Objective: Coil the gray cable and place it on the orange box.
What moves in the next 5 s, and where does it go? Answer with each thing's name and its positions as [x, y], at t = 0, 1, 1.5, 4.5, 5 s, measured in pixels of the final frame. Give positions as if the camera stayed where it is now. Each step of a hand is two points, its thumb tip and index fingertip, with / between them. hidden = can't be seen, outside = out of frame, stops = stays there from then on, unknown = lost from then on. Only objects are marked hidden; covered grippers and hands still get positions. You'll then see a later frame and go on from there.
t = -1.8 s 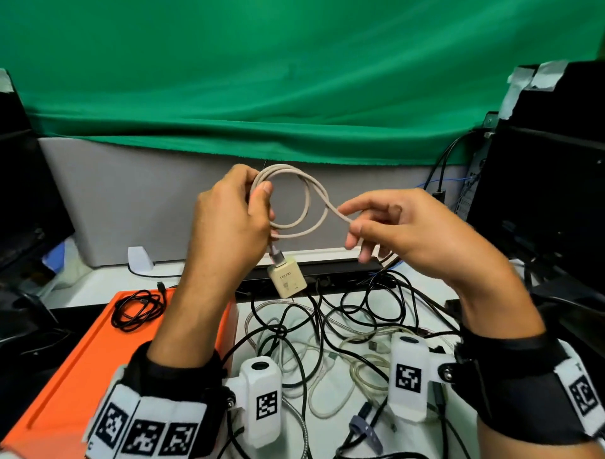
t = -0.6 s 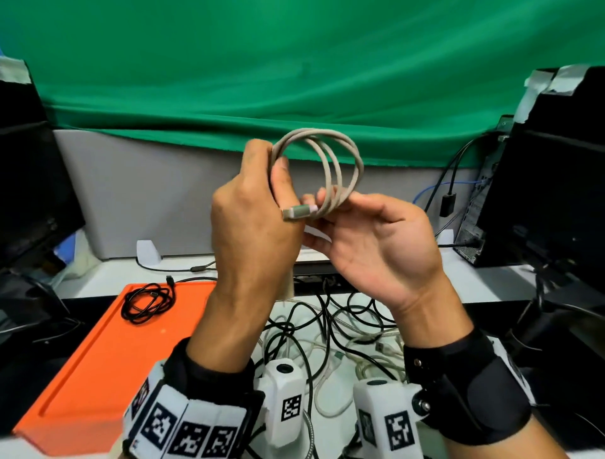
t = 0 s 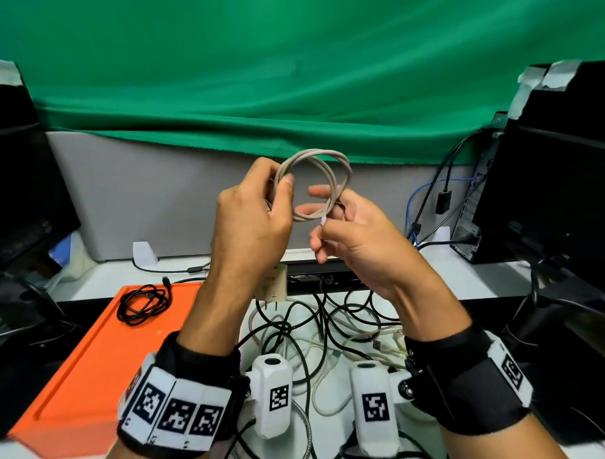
gray cable with charger plug: [312, 185] [292, 211] [294, 217] hidden [174, 301]
left hand: [290, 174]/[289, 187] [294, 180]/[292, 167] [287, 184]/[285, 196] unknown
right hand: [316, 234]/[310, 197] [317, 212]/[329, 233] [328, 232]/[313, 231] unknown

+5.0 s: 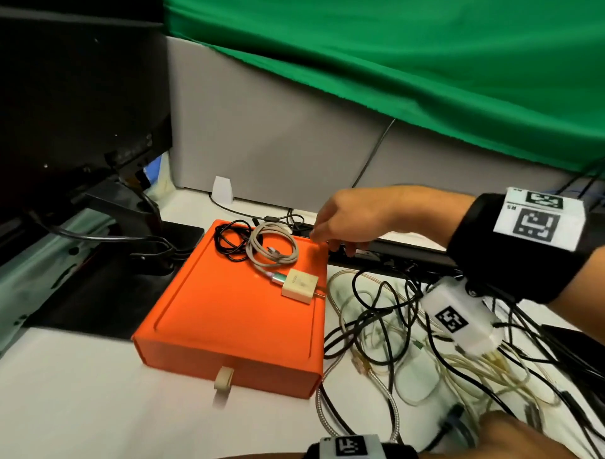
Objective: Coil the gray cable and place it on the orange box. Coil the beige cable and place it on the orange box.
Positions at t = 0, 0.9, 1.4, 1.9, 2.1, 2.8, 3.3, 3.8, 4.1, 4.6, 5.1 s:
beige cable: [477, 374] [477, 374] [475, 376] [494, 289] [471, 257] [514, 130] [487, 164] [457, 213] [522, 185] [501, 174] [451, 181]
long black cable: [378, 322] [416, 340] [432, 339] [414, 315] stops

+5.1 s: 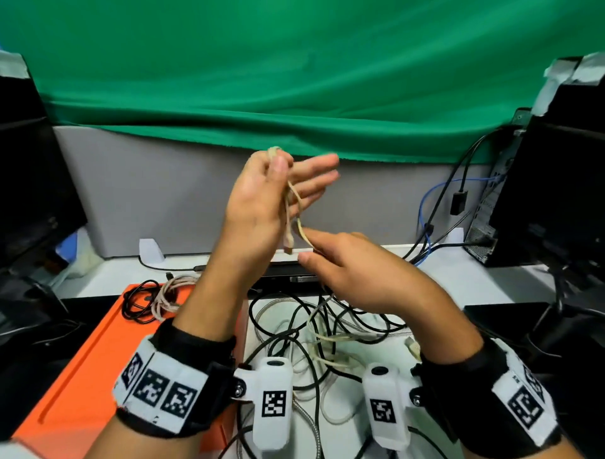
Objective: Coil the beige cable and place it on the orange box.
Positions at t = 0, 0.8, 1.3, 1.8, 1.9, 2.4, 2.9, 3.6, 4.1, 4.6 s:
beige cable: [293, 208] [300, 208] [318, 277] [311, 221] [316, 223] [323, 217] [298, 215] [317, 218] [312, 228] [322, 206]
left hand: [280, 159]/[294, 170] [280, 161]/[293, 173] [328, 219]/[315, 240] [302, 182]/[308, 207] [303, 178]/[307, 203] [311, 171]/[314, 205] [290, 166]/[277, 207] [312, 172]/[310, 209] [314, 179]/[297, 210] [314, 160]/[319, 202]
right hand: [298, 256]/[308, 266] [313, 208]/[307, 218] [340, 275]/[332, 283] [333, 185]/[324, 209] [329, 180]/[309, 204] [310, 210]/[310, 208] [325, 183]/[327, 167] [329, 190]/[346, 206] [324, 192]/[301, 197] [338, 176]/[312, 208]

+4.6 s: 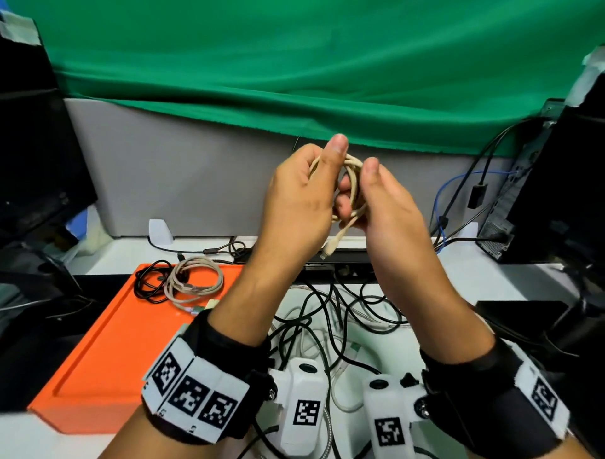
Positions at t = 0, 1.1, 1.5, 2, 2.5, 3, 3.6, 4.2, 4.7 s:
beige cable: [348, 189] [349, 186] [336, 191] [348, 197] [353, 213] [343, 185] [354, 187] [347, 174] [339, 188]
left hand: [343, 140]/[344, 185] [356, 180]/[335, 186] [306, 188]/[330, 168] [352, 182]/[358, 189] [346, 150]/[352, 186] [341, 157]/[317, 187] [348, 161]/[349, 188] [347, 147]/[329, 174] [325, 185]/[318, 198]
right hand: [367, 158]/[338, 191] [375, 157]/[360, 190] [351, 171]/[345, 204] [369, 166]/[367, 210] [362, 167]/[362, 214] [360, 184]/[350, 197] [371, 170]/[371, 171] [336, 186]/[345, 199] [377, 183]/[363, 180]

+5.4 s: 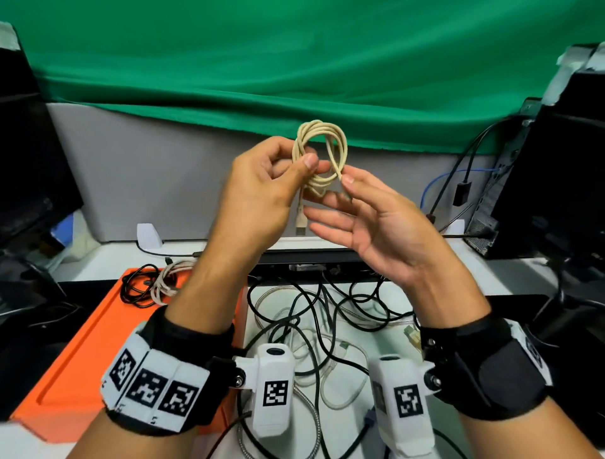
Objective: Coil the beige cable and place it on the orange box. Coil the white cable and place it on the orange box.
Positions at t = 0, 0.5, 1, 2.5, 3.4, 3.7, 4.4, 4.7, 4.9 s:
beige cable: [320, 157] [324, 173] hidden [99, 339] stops
white cable: [329, 360] [329, 360] [329, 360] [329, 360] [332, 357] [333, 351] [374, 208] [376, 229] [347, 265]
left hand: [310, 157]/[314, 160] [311, 179]/[300, 173] unknown
right hand: [341, 181]/[328, 172] [344, 190]/[330, 193] unknown

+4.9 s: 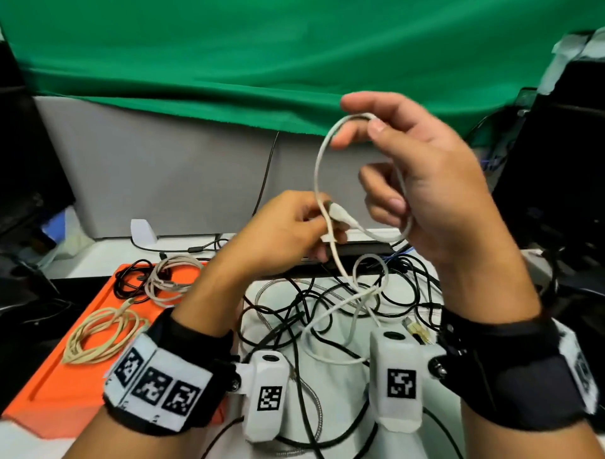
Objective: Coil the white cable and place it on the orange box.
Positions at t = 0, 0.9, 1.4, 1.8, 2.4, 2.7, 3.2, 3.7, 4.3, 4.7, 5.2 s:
white cable: [340, 256] [312, 219] [337, 234] [338, 178] [301, 169] [302, 189] [307, 210] [281, 166] [277, 194] [283, 177] [295, 207]
left hand: [339, 220]/[346, 230] [302, 178]/[307, 154] [266, 157]/[273, 167] [236, 113]/[264, 123] [299, 176]/[296, 196] [284, 176]/[291, 225] [295, 158]/[309, 197] [229, 121]/[238, 130] [234, 123]/[258, 135] [250, 117]/[251, 156] [290, 150]/[311, 156]
right hand: [372, 130]/[351, 111] [342, 157]/[329, 160] [306, 183]/[298, 175] [319, 186]/[318, 191] [278, 211]/[290, 230] [311, 176]/[326, 193] [302, 167]/[304, 201] [334, 219]/[322, 219] [316, 279]/[299, 169] [296, 171]/[276, 185] [285, 230]/[296, 244]

